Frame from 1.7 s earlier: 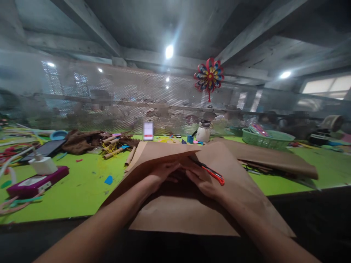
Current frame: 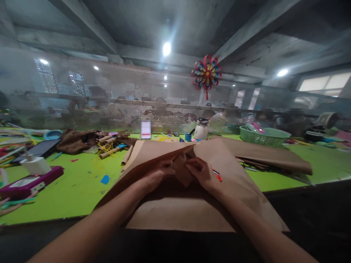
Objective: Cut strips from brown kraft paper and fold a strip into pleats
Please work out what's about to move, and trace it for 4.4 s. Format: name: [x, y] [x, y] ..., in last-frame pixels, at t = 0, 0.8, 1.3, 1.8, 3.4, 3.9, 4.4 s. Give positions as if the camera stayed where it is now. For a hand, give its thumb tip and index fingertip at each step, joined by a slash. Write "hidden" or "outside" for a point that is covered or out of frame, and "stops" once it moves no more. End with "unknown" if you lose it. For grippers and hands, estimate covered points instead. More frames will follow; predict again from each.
small folded kraft paper piece: [183, 168] [183, 171] [184, 167] [190, 163] hidden [261, 158] hidden
left hand: [177, 173]/[175, 171] [180, 170]/[179, 157] unknown
right hand: [187, 166]/[188, 162] [187, 174]/[185, 167] [188, 170]/[190, 166] [198, 164]/[196, 159] unknown

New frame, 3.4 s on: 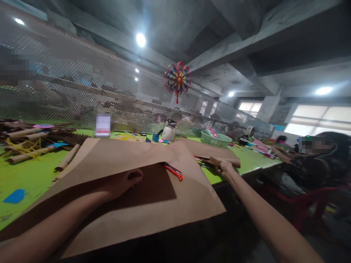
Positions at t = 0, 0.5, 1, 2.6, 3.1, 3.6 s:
small folded kraft paper piece: hidden [214, 160] hidden hidden hidden [206, 161]

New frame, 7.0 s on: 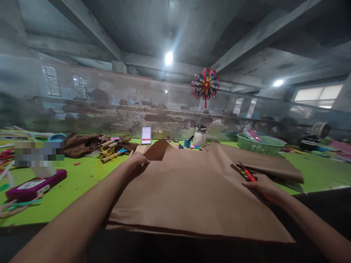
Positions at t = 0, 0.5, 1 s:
large brown kraft paper sheet: [189, 190] [193, 186] [198, 200]
red utility knife: [250, 176] [266, 170] [228, 140]
left hand: [154, 157]/[150, 156] [144, 151]/[139, 138] [156, 163]/[158, 161]
right hand: [242, 182]/[244, 182] [253, 176]/[255, 175] [222, 154]/[224, 154]

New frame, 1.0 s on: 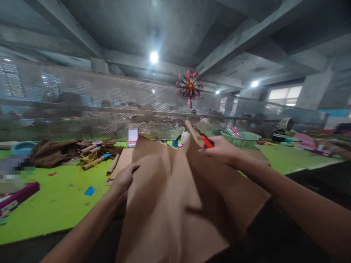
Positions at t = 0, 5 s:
large brown kraft paper sheet: [181, 196] [160, 178]
red utility knife: [205, 140] [203, 166]
left hand: [142, 166]/[145, 163] [129, 233]/[137, 201]
right hand: [202, 152]/[204, 152] [200, 173]/[203, 173]

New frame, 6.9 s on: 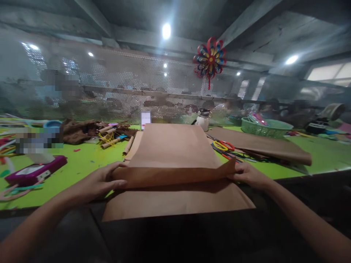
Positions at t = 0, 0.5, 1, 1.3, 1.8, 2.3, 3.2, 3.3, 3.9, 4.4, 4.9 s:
large brown kraft paper sheet: [173, 155] [174, 151] [176, 151] [174, 150] [174, 150] [175, 150] [175, 151] [175, 151] [177, 150] stops
left hand: [126, 183]/[129, 173] [130, 158]/[128, 159] [133, 161]/[131, 159] [135, 160]/[131, 163] [136, 158]/[131, 165] [135, 160]/[131, 166] [127, 163]/[123, 169] [127, 164]/[123, 169] [139, 167]/[148, 165] [154, 170]/[156, 162] [159, 167]/[156, 166]

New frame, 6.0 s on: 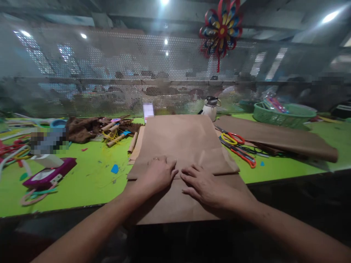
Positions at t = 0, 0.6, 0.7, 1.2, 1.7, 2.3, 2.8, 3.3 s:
large brown kraft paper sheet: [181, 146] [180, 145] [179, 145] [179, 146] [178, 142] [178, 138] [179, 141] [176, 149]
red utility knife: [244, 157] [244, 157] [244, 157] [244, 157] [244, 157] [243, 149] [245, 153] [257, 170]
left hand: [178, 169]/[174, 165] [183, 189]/[184, 180] [184, 189]/[183, 178] [144, 194]/[146, 176] unknown
right hand: [186, 192]/[180, 178] [192, 198]/[185, 175] [203, 199]/[197, 175] [235, 193]/[233, 173] [233, 175]/[233, 175] [244, 150]/[243, 151] [244, 156]/[241, 153] [258, 174]/[248, 169]

